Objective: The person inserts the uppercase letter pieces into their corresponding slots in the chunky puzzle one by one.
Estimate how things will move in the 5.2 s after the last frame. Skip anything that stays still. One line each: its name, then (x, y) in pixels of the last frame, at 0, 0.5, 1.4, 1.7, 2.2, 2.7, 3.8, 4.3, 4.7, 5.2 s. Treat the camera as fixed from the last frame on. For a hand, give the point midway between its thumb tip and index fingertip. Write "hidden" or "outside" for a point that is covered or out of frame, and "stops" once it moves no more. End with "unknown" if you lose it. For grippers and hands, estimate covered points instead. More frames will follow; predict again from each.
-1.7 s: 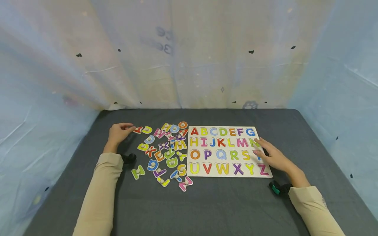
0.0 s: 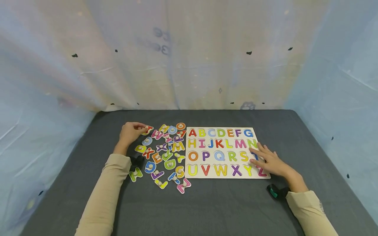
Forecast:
red letter A piece: (148, 130) (163, 130) (182, 131) (189, 131) (192, 132) stops
left hand: (143, 128) (160, 128) (180, 128) (185, 129) (189, 130) (188, 133) (191, 132) (190, 132) (189, 131) (179, 133)

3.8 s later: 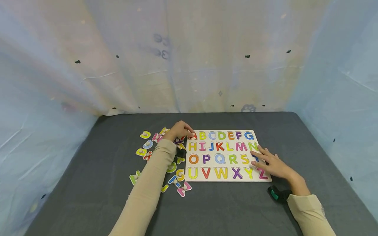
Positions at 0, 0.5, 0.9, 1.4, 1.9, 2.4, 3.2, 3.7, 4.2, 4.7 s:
yellow letter B piece: (141, 152) (141, 152) (141, 152) (141, 152) (141, 152) (141, 152) (142, 153) (142, 152) (143, 148) (151, 143)
left hand: (191, 134) (191, 135) (189, 134) (179, 136) (161, 141) (144, 145) (137, 151) (137, 152) (139, 148) (148, 143)

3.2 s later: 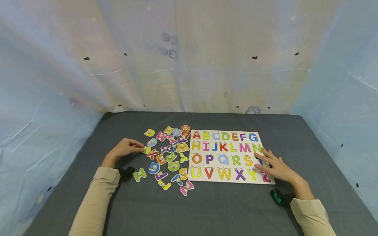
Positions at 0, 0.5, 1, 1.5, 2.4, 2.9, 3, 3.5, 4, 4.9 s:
yellow letter B piece: (146, 150) (146, 150) (148, 146) (156, 141) (177, 137) (186, 137) (188, 136) (197, 135) (203, 135) (206, 136)
left hand: (141, 149) (141, 150) (143, 146) (152, 141) (174, 137) (183, 136) (185, 136) (194, 134) (200, 133) (203, 135)

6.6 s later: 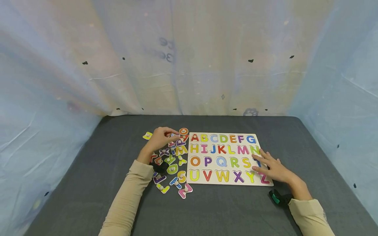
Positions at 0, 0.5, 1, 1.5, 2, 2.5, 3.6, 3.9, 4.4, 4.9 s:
light blue letter C piece: (150, 146) (150, 146) (150, 146) (150, 146) (150, 145) (149, 145) (159, 140) (168, 140) (183, 140) (196, 140)
left hand: (176, 136) (157, 137) (148, 140) (147, 144) (146, 145) (145, 145) (155, 140) (166, 140) (181, 140) (194, 139)

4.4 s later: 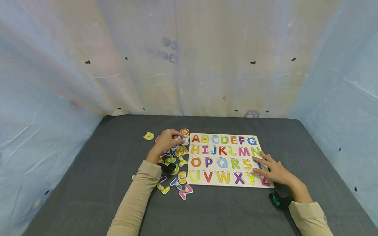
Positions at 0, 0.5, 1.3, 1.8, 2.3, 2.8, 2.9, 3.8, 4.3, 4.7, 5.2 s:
light blue letter C piece: (184, 141) (197, 141) (210, 139) (215, 140) stops
left hand: (182, 140) (195, 140) (208, 139) (213, 138) (213, 138) (214, 138) (213, 138) (212, 137) (204, 138) (191, 141) (177, 149)

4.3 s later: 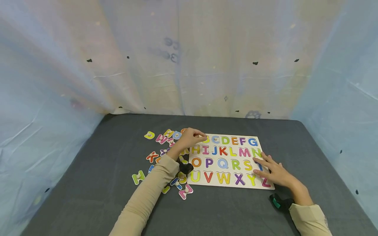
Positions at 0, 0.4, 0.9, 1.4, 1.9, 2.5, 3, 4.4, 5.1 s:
green letter D piece: hidden (174, 169) (174, 169) (174, 169) (173, 170) (173, 169) (174, 168) (193, 151) (207, 144)
left hand: (205, 138) (192, 141) (178, 149) (172, 162) (172, 168) (171, 170) (171, 170) (191, 152) (206, 144)

